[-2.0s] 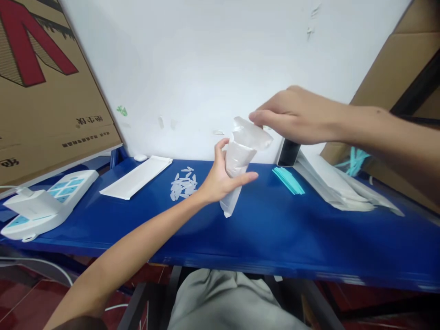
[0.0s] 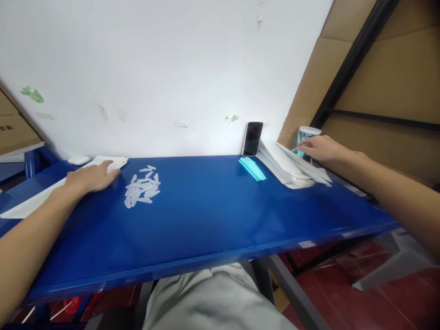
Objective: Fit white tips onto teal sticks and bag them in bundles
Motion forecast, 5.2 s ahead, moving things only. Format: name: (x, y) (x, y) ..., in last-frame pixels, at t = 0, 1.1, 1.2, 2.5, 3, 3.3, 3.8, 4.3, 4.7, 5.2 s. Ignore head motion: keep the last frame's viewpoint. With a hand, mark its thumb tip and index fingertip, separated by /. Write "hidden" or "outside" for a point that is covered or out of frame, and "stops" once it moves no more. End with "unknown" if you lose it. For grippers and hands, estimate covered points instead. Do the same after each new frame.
bunch of teal sticks: (250, 170) (247, 165) (249, 167) (212, 182) (206, 193) stops
left hand: (123, 170)/(111, 162) (141, 165)/(145, 153) (141, 164)/(147, 155) (166, 158)/(173, 159) (187, 176)/(190, 176) (191, 181)/(195, 182) (187, 180)/(198, 181) (190, 181)/(191, 187) (196, 194)/(194, 196) (195, 200)/(199, 193)
right hand: (299, 149)/(300, 151) (248, 169)/(247, 165) (249, 169)/(247, 164) (218, 188)/(209, 187) (213, 198)/(204, 196) (213, 199)/(204, 194) (212, 197)/(204, 189) (212, 197)/(209, 195) stops

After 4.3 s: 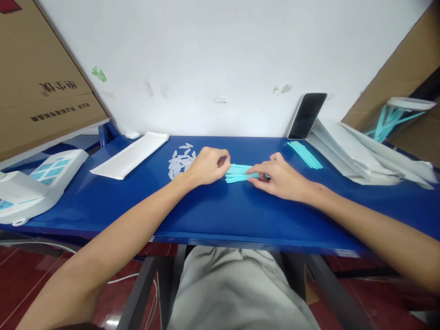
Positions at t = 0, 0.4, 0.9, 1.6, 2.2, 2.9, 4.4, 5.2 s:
left hand: (227, 160)/(227, 167) (233, 174)/(230, 176) (231, 180)/(235, 174) (233, 170)/(234, 172) (232, 177)/(241, 179) (237, 181)/(244, 178) (233, 177)/(217, 180) (235, 186)/(215, 181)
right hand: (250, 179)/(246, 177) (252, 180)/(247, 177) (252, 179)/(246, 178) (252, 188)/(248, 187) (251, 184)/(244, 182) (250, 185)/(247, 186) (253, 178)/(252, 181) (251, 192)/(247, 189)

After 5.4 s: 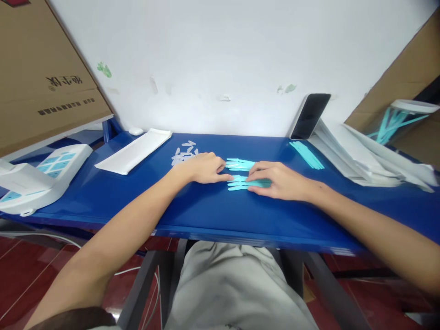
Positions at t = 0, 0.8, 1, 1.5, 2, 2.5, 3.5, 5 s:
left hand: (235, 180)/(215, 176) (236, 179)/(215, 175) (237, 179)/(215, 176) (236, 178)/(215, 176) (234, 163)/(218, 173) (234, 169)/(215, 175) (233, 170)/(215, 174) (229, 163)/(216, 171)
right hand: (250, 188)/(247, 186) (249, 188)/(244, 185) (250, 189)/(243, 185) (249, 188)/(241, 186) (248, 183)/(239, 173) (249, 187)/(240, 177) (250, 183)/(243, 182) (249, 179)/(242, 176)

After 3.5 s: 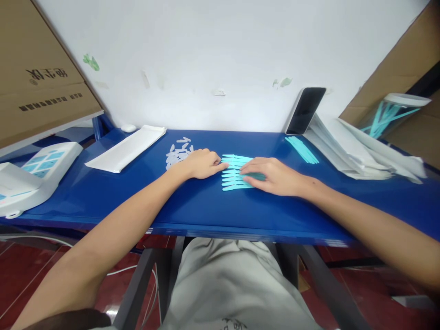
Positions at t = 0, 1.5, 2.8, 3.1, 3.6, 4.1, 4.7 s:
left hand: (229, 167)/(211, 171) (225, 160)/(212, 168) (225, 160)/(212, 169) (226, 160)/(212, 169) (226, 157)/(212, 169) (226, 157)/(211, 168) (242, 185)/(243, 157)
right hand: (245, 179)/(239, 178) (245, 175)/(238, 172) (245, 169)/(236, 163) (247, 168)/(238, 160) (247, 163)/(241, 154) (265, 152)/(278, 158) (248, 169)/(241, 159)

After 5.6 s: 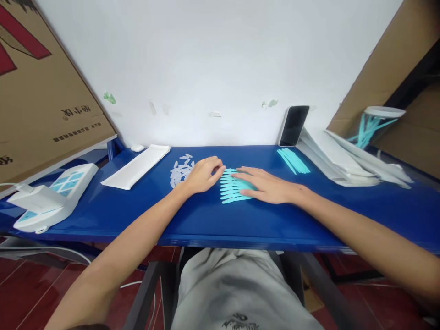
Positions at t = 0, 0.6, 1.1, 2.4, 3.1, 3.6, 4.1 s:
left hand: (225, 167)/(221, 172) (224, 171)/(221, 177) (220, 170)/(219, 175) (209, 158)/(209, 156) (193, 157)/(195, 157) (202, 160)/(201, 168) (214, 173)/(221, 173)
right hand: (240, 193)/(231, 175) (241, 197)/(230, 183) (239, 198)/(230, 184) (240, 190)/(235, 173) stops

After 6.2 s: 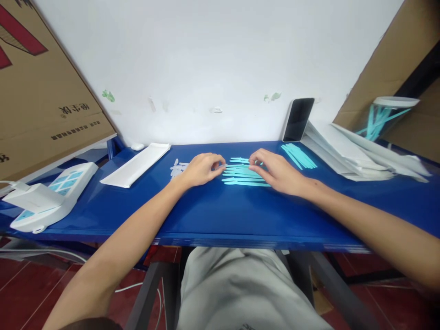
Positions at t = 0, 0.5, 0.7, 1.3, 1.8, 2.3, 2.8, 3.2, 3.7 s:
small white tip: hidden hidden hidden (231, 157) (231, 160) (241, 167) (243, 170) (244, 171) (241, 166)
left hand: (225, 168)/(224, 168) (228, 166)/(228, 165) (230, 165)/(230, 164) (231, 159)/(232, 162) (233, 160)/(234, 164) (243, 169)/(240, 169) (239, 170)/(239, 169) (244, 174)/(243, 172) (238, 169)/(233, 173)
right hand: (252, 167)/(251, 169) (251, 167)/(248, 168) (251, 168)/(247, 169) (255, 164)/(248, 163) (254, 166)/(246, 165) (251, 170)/(245, 171) (253, 171)/(248, 177) (252, 172)/(250, 179) (252, 172)/(239, 169)

